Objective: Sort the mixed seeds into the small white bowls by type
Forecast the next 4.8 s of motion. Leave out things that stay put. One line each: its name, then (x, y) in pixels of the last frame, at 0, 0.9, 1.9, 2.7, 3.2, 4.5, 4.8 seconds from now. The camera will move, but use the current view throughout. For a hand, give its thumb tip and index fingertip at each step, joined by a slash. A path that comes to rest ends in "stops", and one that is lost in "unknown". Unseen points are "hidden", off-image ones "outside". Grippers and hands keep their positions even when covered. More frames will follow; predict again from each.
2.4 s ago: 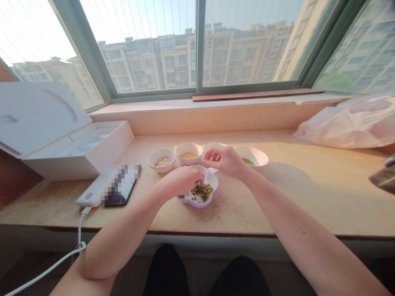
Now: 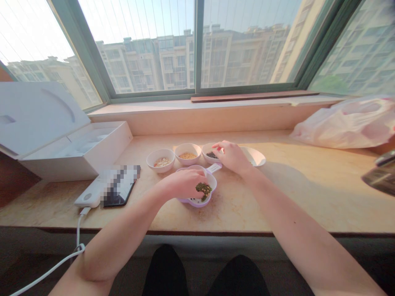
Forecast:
pinch of green mung beans: hidden (208, 181) (202, 161) (212, 147) (212, 147) (202, 161) (200, 160)
left hand: (203, 192)/(204, 191) (200, 183)/(208, 186) (200, 163)/(206, 160) (204, 198)/(208, 189) (198, 182)/(201, 188) (197, 164)/(204, 163) (196, 164)/(200, 160)
right hand: (215, 151)/(211, 150) (213, 151)/(211, 150) (199, 166)/(200, 171) (211, 147)/(213, 149) (212, 146)/(212, 148) (200, 163)/(202, 171) (199, 162)/(200, 165)

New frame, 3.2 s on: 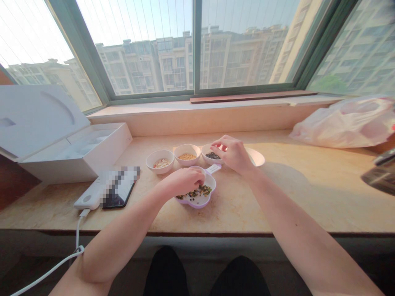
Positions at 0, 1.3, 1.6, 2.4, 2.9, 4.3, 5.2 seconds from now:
pinch of green mung beans: (212, 147) (201, 162) (199, 161) (227, 142) (241, 157) hidden hidden
left hand: (198, 183)/(200, 188) (197, 165)/(204, 163) (196, 165)/(200, 160) (191, 186)/(192, 193) (192, 182)/(200, 188) (200, 161)/(197, 156) (186, 184)/(191, 188)
right hand: (212, 147)/(211, 149) (199, 164)/(202, 171) (198, 163)/(199, 165) (228, 143)/(228, 146) (244, 160)/(241, 160) (196, 163)/(197, 164) (204, 156)/(202, 156)

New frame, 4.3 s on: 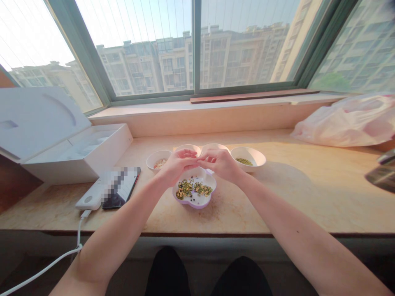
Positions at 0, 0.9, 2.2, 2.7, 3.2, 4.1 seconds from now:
pinch of green mung beans: (197, 160) (204, 156) (216, 144) (197, 161) (203, 156) (241, 157)
left hand: (200, 161)/(197, 156) (186, 184)/(191, 188) (201, 158)/(199, 153) (201, 158)/(198, 155) (188, 169)/(192, 174) (187, 182)/(200, 184)
right hand: (197, 163)/(197, 164) (204, 156)/(202, 156) (216, 144)/(214, 146) (197, 161)/(196, 161) (203, 155)/(203, 156) (244, 161)/(241, 161)

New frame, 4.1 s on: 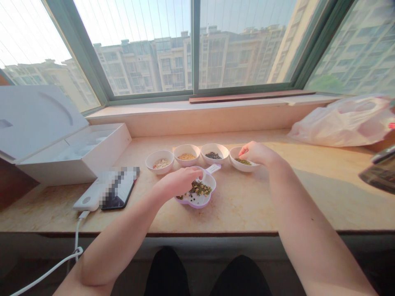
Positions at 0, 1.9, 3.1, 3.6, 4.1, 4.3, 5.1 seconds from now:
pinch of green mung beans: hidden hidden (212, 168) (210, 164) (202, 164) (201, 163) (205, 155)
left hand: (187, 182)/(199, 184) (201, 191)/(201, 190) (204, 175)/(212, 172) (204, 170)/(211, 164) (201, 165)/(207, 163) (201, 166)/(207, 163) (200, 180)/(202, 180)
right hand: (243, 161)/(240, 161) (203, 150)/(199, 151) (235, 152)/(235, 152) (223, 147)/(222, 150) (200, 167)/(205, 174) (200, 166)/(203, 172) (203, 155)/(205, 156)

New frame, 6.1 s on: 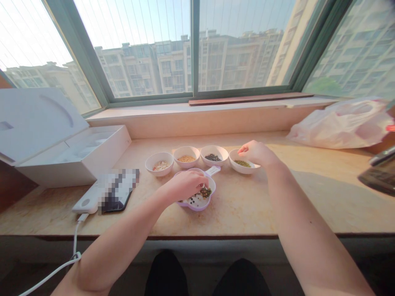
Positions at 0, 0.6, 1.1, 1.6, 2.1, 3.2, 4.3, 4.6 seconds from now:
pinch of green mung beans: hidden (209, 171) (202, 166) (207, 150) (206, 149) (221, 146) hidden hidden
pinch of green mung beans: hidden hidden hidden hidden hidden (209, 176) (209, 159) (202, 166)
right hand: (241, 157)/(238, 157) (228, 149)/(226, 149) (201, 171)/(204, 174) (205, 148)/(207, 159) (206, 150)/(203, 151) (221, 146)/(222, 147) (210, 157)/(208, 162) (199, 171)/(206, 176)

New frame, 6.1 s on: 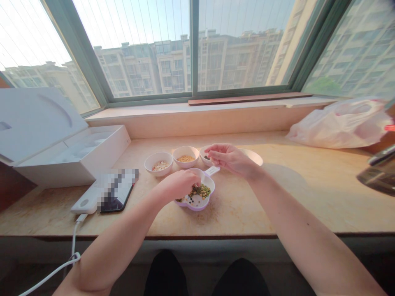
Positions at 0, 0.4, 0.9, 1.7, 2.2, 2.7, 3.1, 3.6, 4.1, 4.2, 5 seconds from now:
pinch of green mung beans: (206, 151) (223, 143) (239, 156) hidden hidden hidden hidden hidden hidden hidden hidden
pinch of yellow seeds: hidden hidden hidden hidden hidden (182, 185) (182, 180) (193, 155) (196, 151) (196, 151) hidden
left hand: (189, 185)/(196, 191) (193, 183)/(202, 187) (196, 170)/(200, 174) (184, 155)/(190, 150) (186, 156)/(193, 153) (185, 157)/(193, 153) (183, 157)/(190, 157) (186, 177)/(190, 182) unknown
right hand: (209, 154)/(203, 154) (223, 144)/(224, 146) (242, 160)/(239, 162) (185, 198)/(184, 189) (180, 194)/(181, 194) (189, 187)/(182, 192) (187, 182)/(182, 186) (194, 156)/(191, 157) (200, 155)/(193, 153) (201, 155)/(194, 154) (203, 156)/(198, 155)

